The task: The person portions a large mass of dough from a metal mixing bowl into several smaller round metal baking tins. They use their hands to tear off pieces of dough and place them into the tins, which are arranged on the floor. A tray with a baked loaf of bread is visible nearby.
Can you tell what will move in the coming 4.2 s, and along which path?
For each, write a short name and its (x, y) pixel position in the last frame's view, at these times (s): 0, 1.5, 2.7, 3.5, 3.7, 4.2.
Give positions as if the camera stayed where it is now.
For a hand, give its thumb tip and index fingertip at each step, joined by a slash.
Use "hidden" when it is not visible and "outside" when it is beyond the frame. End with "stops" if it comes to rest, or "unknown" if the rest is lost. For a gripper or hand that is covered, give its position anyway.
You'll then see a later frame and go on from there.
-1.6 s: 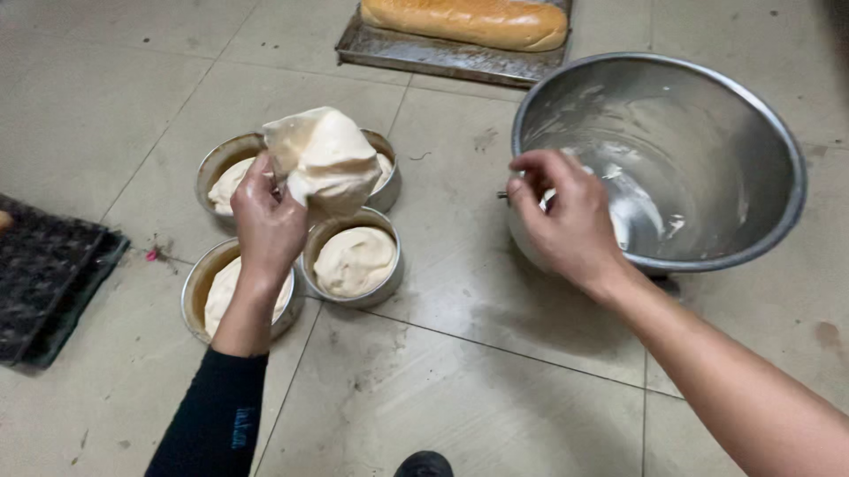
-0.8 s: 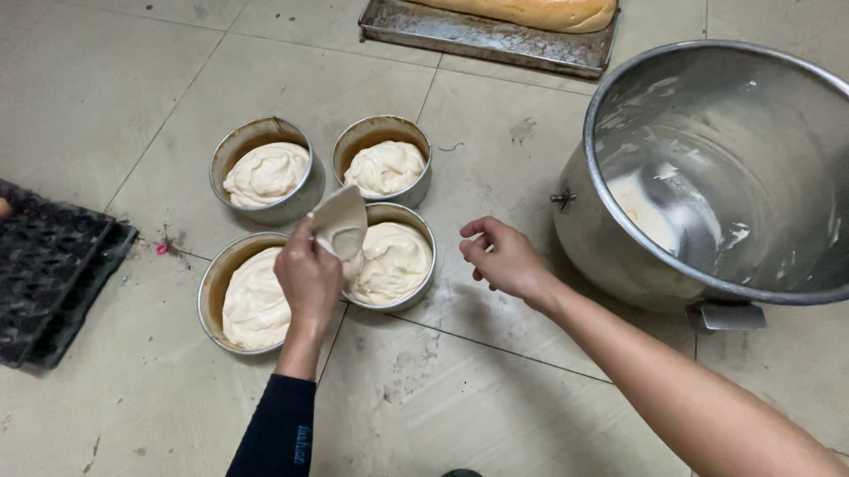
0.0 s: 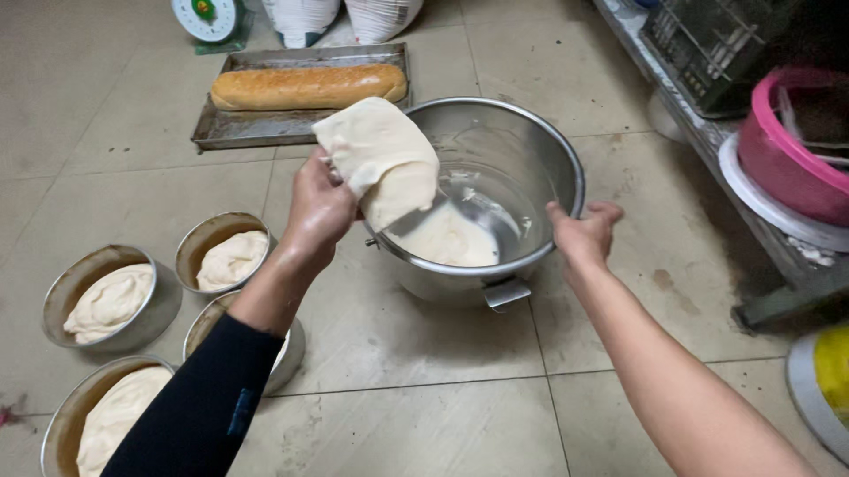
large steel mixing bowl: (475, 199) (446, 263) (447, 263) (458, 256) (455, 255) (479, 203)
white plastic dough scraper: (375, 156) (440, 221) (461, 242) (519, 280) (473, 244) (389, 176)
left hand: (366, 171)/(362, 155) (437, 236)/(437, 238) (473, 265)/(469, 250) (501, 277)/(514, 271) (455, 242)/(472, 236) (372, 185)/(383, 172)
right hand: (553, 205)/(593, 202) (514, 202)/(526, 203) (518, 210)/(544, 223) (538, 197)/(553, 220) (535, 205)/(558, 221) (564, 225)/(566, 211)

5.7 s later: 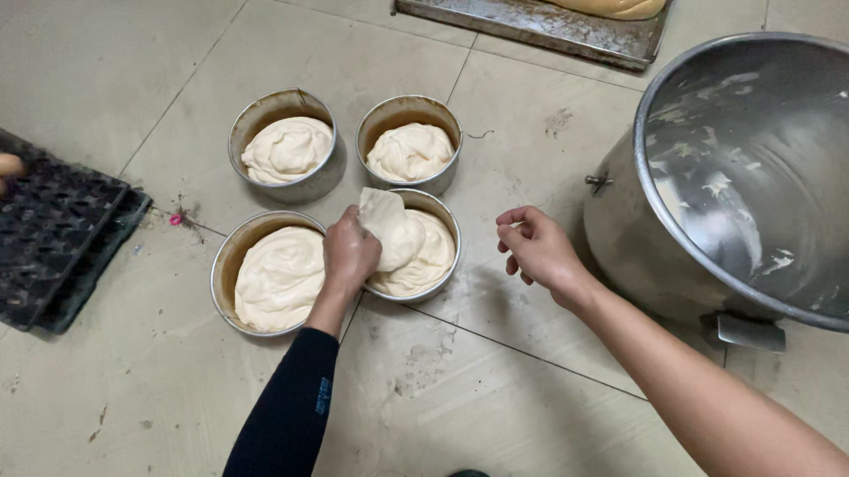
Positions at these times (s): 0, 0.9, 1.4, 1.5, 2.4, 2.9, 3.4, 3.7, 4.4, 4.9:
large steel mixing bowl: (743, 186) (743, 186) (743, 186) (743, 186) (743, 186) (759, 193) (719, 235) (690, 264) (708, 248) (728, 187)
white plastic dough scraper: (387, 228) (360, 98) (391, 68) (408, 125) (434, 63) outside (703, 238) (671, 214) (708, 311) (842, 203)
left hand: (364, 232)/(359, 208) (349, 114)/(369, 89) (377, 103)/(381, 75) (385, 131)/(393, 105) (417, 77)/(424, 62) (833, 128)/(840, 82) (669, 226)/(700, 217) (646, 221)/(665, 204) (686, 305)/(704, 296) (831, 200)/outside
right hand: (502, 227)/(500, 224) (576, 200)/(565, 203) (529, 183)/(520, 189) (520, 180)/(513, 186) (800, 150)/(795, 143) outside outside outside outside outside

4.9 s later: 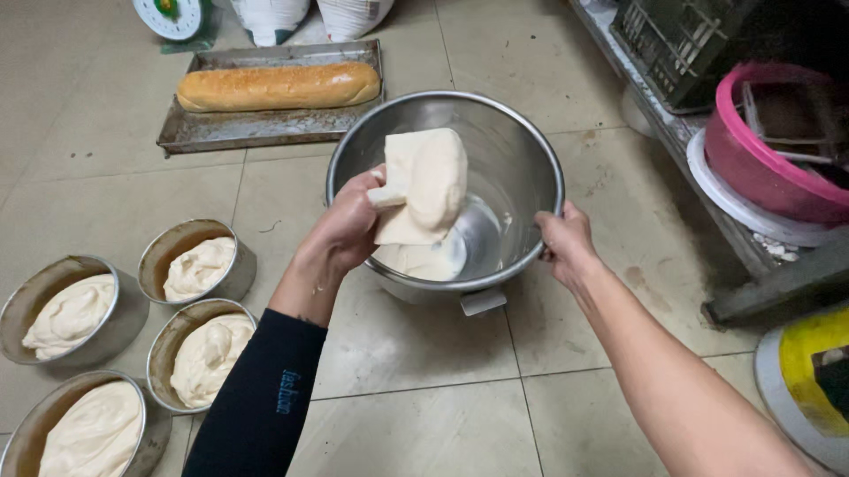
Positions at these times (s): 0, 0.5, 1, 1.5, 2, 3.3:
large steel mixing bowl: (446, 195) (450, 194) (377, 227) (377, 227) (377, 227) (429, 273)
white plastic dough scraper: (422, 186) (196, 260) outside outside (22, 316) (440, 261)
left hand: (410, 187)/(429, 169) (177, 269)/(189, 238) outside outside (15, 341)/(17, 312) (429, 262)/(438, 255)
right hand: (538, 216)/(538, 206) (467, 174)/(493, 143) (175, 314)/(183, 309) (164, 335)/(171, 333) (271, 237)/(290, 208) (482, 215)/(508, 218)

